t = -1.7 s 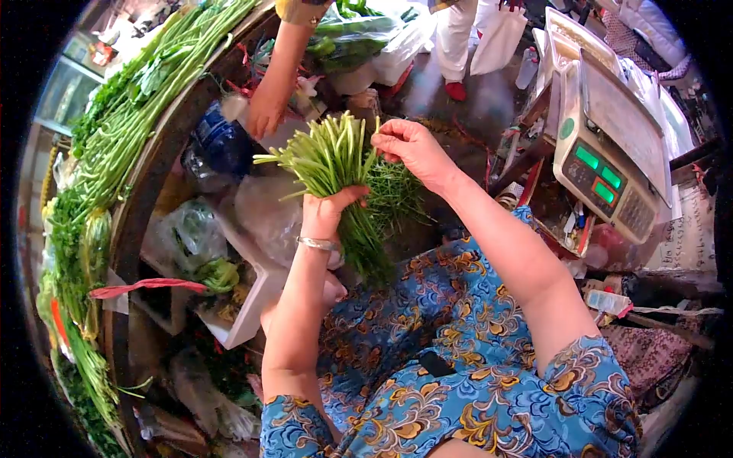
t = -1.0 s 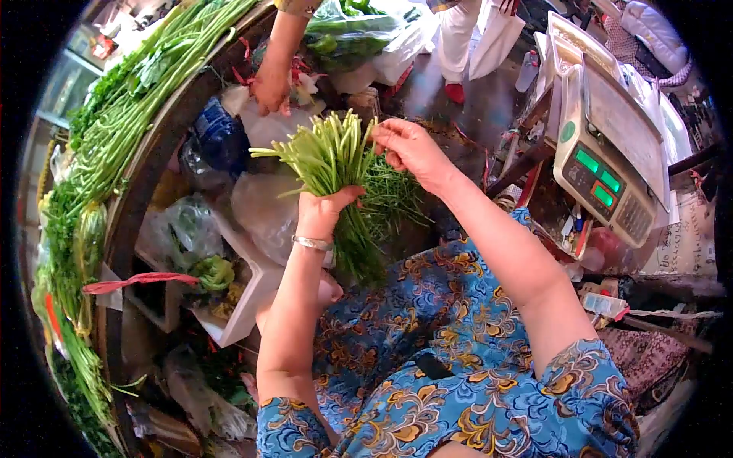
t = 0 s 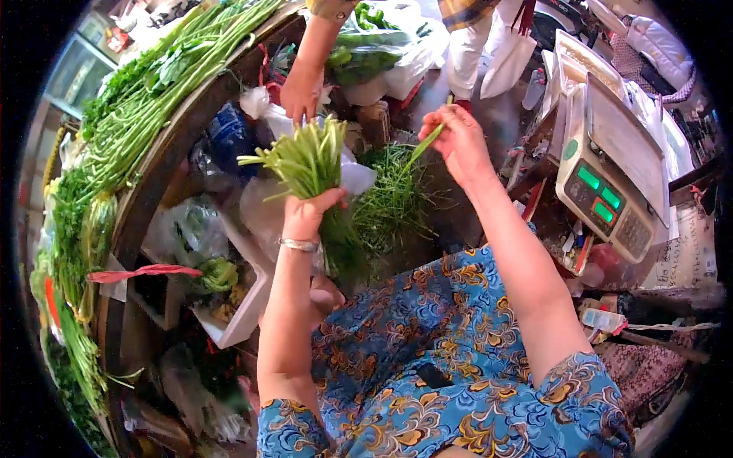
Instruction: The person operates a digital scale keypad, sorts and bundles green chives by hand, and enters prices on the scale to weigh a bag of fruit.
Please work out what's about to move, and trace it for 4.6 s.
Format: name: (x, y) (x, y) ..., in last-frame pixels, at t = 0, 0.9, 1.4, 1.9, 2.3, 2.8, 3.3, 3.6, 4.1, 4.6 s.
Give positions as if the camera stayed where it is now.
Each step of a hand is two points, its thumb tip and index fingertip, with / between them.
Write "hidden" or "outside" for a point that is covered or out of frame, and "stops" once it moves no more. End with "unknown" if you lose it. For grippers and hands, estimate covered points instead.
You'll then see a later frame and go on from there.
large bunch of green chives: (321, 192) (302, 202) (320, 190) (329, 201) (279, 200) (350, 184) (336, 185) (357, 187) (290, 196) (337, 189)
small bunch of green chives: (426, 142) (460, 157) (411, 206) (423, 169) (449, 139) (407, 178) (418, 165) (414, 180) (457, 153) (405, 181)
left hand: (341, 193)/(341, 188) (322, 200)/(317, 192) (341, 197)/(337, 185) (346, 201)/(343, 188) (296, 189)/(286, 179) (370, 181)/(364, 170) (352, 183)/(351, 164) (374, 191)/(373, 177) (310, 199)/(314, 183) (352, 196)/(353, 162)
right hand: (443, 107)/(438, 110) (466, 102)/(468, 108) (396, 141)/(379, 161) (436, 108)/(421, 124) (479, 100)/(462, 105) (401, 124)/(386, 140) (422, 115)/(409, 129) (392, 129)/(392, 139) (481, 98)/(475, 105) (375, 143)/(373, 137)

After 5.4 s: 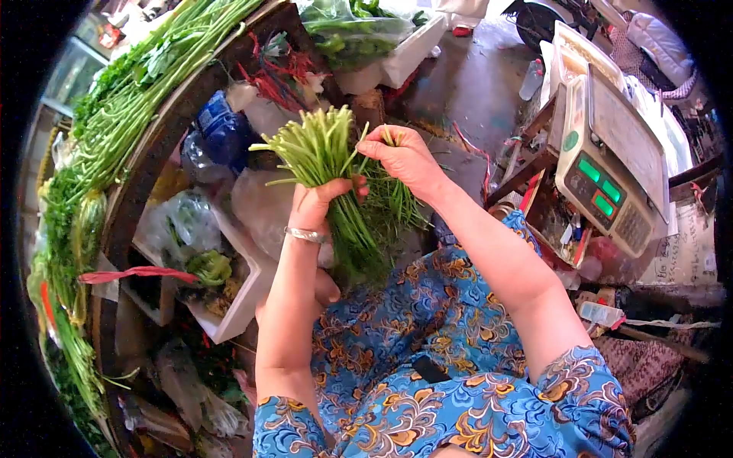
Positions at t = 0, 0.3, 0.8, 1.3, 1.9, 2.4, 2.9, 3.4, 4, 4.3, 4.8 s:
large bunch of green chives: (334, 183) (328, 182) (289, 191) (332, 183) (302, 188) (325, 181) (336, 179) (332, 183) (331, 181) (309, 183) (334, 172)
small bunch of green chives: (396, 185) (398, 179) (431, 144) (394, 174) (428, 138) (416, 155) (389, 174) (394, 177) (402, 172) (409, 162) (392, 191)
left hand: (349, 184)/(348, 160) (350, 181)/(344, 168) (308, 185)/(308, 176) (348, 181)/(346, 164) (320, 187)/(317, 178) (342, 181)/(347, 169) (351, 181)/(350, 156) (351, 180)/(345, 164) (350, 179)/(348, 169) (328, 176)/(331, 166) (357, 173)/(346, 153)
right hand: (361, 146)/(363, 151) (378, 128)/(383, 133) (453, 88)/(453, 92) (371, 125)/(363, 136) (470, 82)/(462, 91) (396, 105)/(395, 108) (358, 138)/(360, 141) (367, 133)/(365, 138) (377, 123)/(374, 128) (389, 113)/(387, 119) (355, 147)/(357, 153)

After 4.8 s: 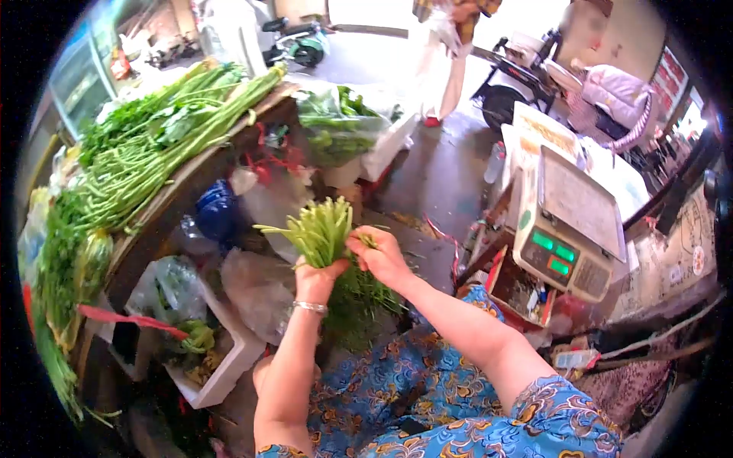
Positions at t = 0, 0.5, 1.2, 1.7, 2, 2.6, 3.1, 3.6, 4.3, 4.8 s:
large bunch of green chives: (328, 261) (317, 268) (313, 268) (319, 270) (316, 269) (320, 267) (324, 270) (327, 270) (324, 267) (308, 271)
small bunch of green chives: (376, 277) (374, 284) (391, 272) (394, 276) (388, 277) (383, 270) (392, 270) (383, 273) (391, 280) (410, 240)
left hand: (346, 263)/(338, 246) (337, 267)/(328, 250) (331, 272)/(322, 259) (336, 270)/(328, 257) (320, 252)/(318, 243) (333, 269)/(335, 255) (335, 273)/(340, 249) (334, 268)/(339, 246) (335, 264)/(329, 250) (318, 265)/(312, 254)
right hand: (347, 241)/(348, 246) (347, 259)/(351, 259) (373, 229)/(367, 234) (365, 237)/(362, 236) (355, 244)/(356, 236) (357, 244)/(360, 241) (355, 243)/(354, 229) (353, 244)/(351, 237) (360, 244)/(358, 236) (394, 210)/(394, 204)

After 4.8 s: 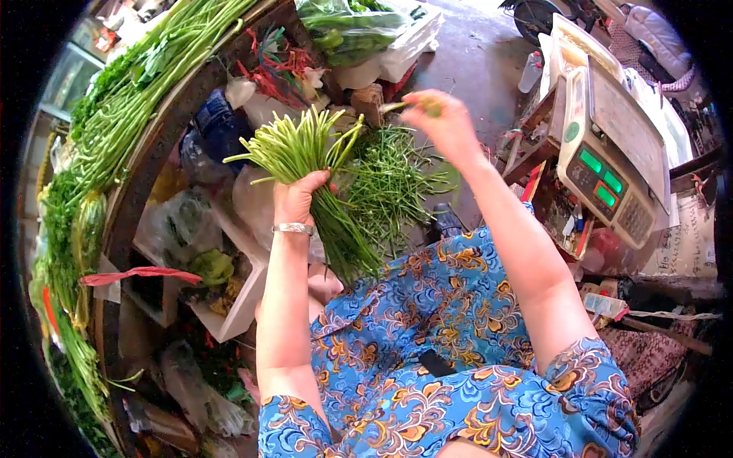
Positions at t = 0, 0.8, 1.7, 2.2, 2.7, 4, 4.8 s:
large bunch of green chives: (314, 181) (320, 183) (335, 178) (268, 194) (317, 172) (334, 174) (328, 179)
small bunch of green chives: (438, 140) (416, 170) (406, 172) (449, 126) (414, 143) (406, 165) (420, 167)
left hand: (325, 173)/(319, 161) (332, 173)/(325, 160) (346, 173)/(342, 157) (279, 176)/(271, 170) (331, 163)/(325, 145) (342, 163)/(340, 146) (339, 169)/(330, 148)
right hand: (416, 103)/(417, 97) (381, 121)/(383, 125) (373, 126)/(373, 133) (476, 73)/(465, 79) (413, 85)/(408, 95) (382, 115)/(381, 106) (376, 139)/(374, 114)

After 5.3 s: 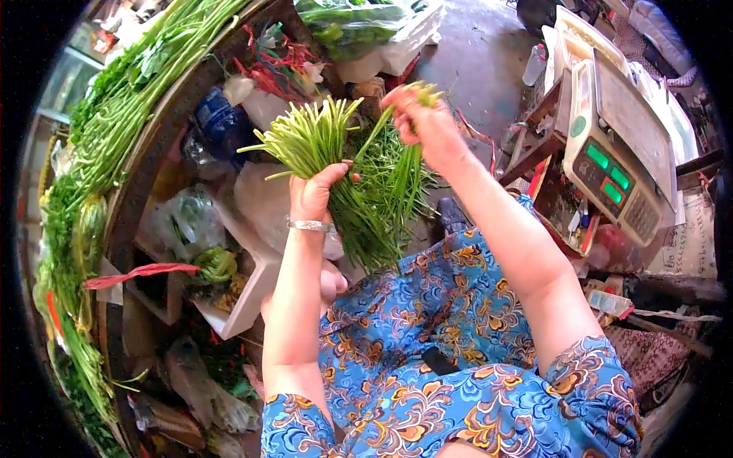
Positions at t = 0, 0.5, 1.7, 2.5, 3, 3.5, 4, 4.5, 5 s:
large bunch of green chives: (330, 175) (333, 177) (328, 177) (320, 175) (303, 180) (283, 180) (326, 171) (335, 164) (325, 169)
small bunch of green chives: (411, 155) (413, 165) (432, 146) (421, 164) (436, 140) (441, 126) (409, 151) (398, 164) (405, 162)
left hand: (343, 166)/(339, 152) (346, 170)/(346, 156) (338, 172)/(333, 160) (329, 163)/(322, 149) (317, 167)/(308, 162) (298, 161)/(287, 148) (343, 162)/(338, 146) (352, 154)/(342, 136) (340, 159)/(332, 150)
right hand: (397, 93)/(390, 106) (379, 111)/(379, 109) (396, 107)/(401, 106) (376, 126)/(375, 123) (440, 77)/(436, 81) (462, 64)/(453, 74) (381, 105)/(379, 123) (363, 121)/(363, 126) (375, 114)/(378, 119)

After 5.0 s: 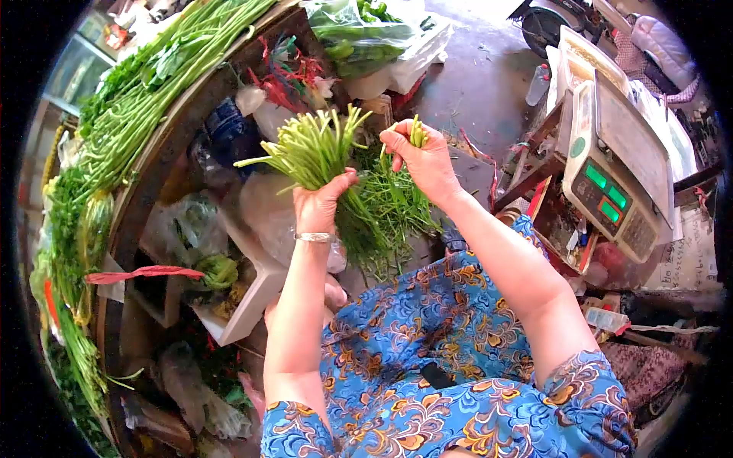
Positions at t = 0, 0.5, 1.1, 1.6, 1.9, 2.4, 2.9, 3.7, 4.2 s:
large bunch of green chives: (334, 184) (345, 183) (350, 182) (339, 183) (329, 185) (335, 189) (341, 188) (335, 191) (345, 188)
small bunch of green chives: (412, 181) (398, 188) (406, 186) (403, 183) (418, 179) (414, 169) (414, 181) (409, 185) (414, 176)
left hand: (350, 175)/(342, 166) (364, 175)/(353, 159) (369, 179)/(363, 164) (360, 175)/(347, 157) (349, 175)/(339, 163) (348, 180)/(347, 164) (354, 176)/(349, 166) (352, 177)/(340, 164) (361, 179)/(354, 167)
right hand: (386, 134)/(388, 138) (369, 150)/(377, 154) (375, 146)/(381, 150) (378, 143)/(382, 148) (388, 134)/(392, 141) (407, 118)/(402, 129) (380, 143)/(385, 151) (378, 145)/(380, 140) (399, 126)/(397, 135)

